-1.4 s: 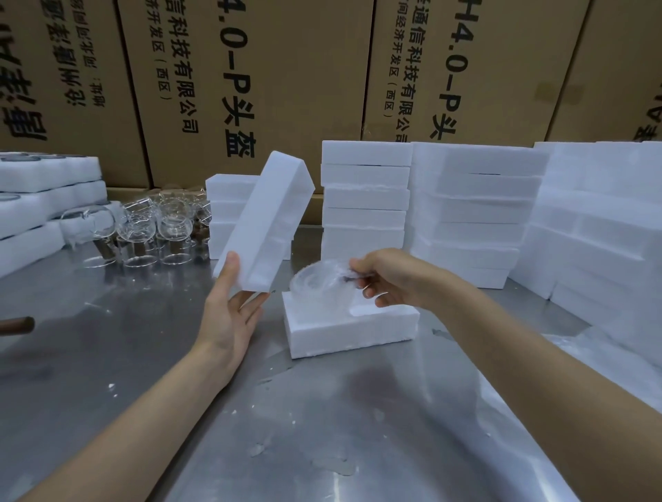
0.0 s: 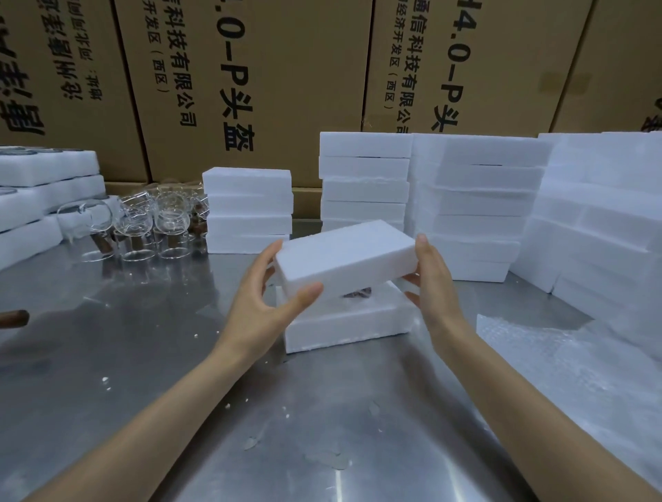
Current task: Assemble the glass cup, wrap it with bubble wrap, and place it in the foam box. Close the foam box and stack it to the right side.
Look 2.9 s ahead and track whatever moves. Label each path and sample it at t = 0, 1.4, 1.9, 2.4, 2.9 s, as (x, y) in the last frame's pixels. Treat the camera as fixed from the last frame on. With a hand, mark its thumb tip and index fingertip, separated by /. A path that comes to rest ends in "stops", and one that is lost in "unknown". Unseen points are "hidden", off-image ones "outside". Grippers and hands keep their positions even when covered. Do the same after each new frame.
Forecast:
white foam box lid: (346, 258) (347, 273) (363, 248) (367, 238) (368, 238)
white foam box base: (348, 320) (349, 312) (360, 277) (364, 266) (365, 266)
left hand: (320, 285)/(286, 237) (325, 304)/(296, 252) (342, 267)/(319, 248) (340, 262)/(323, 242) (343, 262)/(321, 239)
right hand: (421, 233)/(401, 240) (377, 268)/(406, 253) (380, 263)/(399, 239) (390, 256)/(408, 236) (393, 257)/(409, 233)

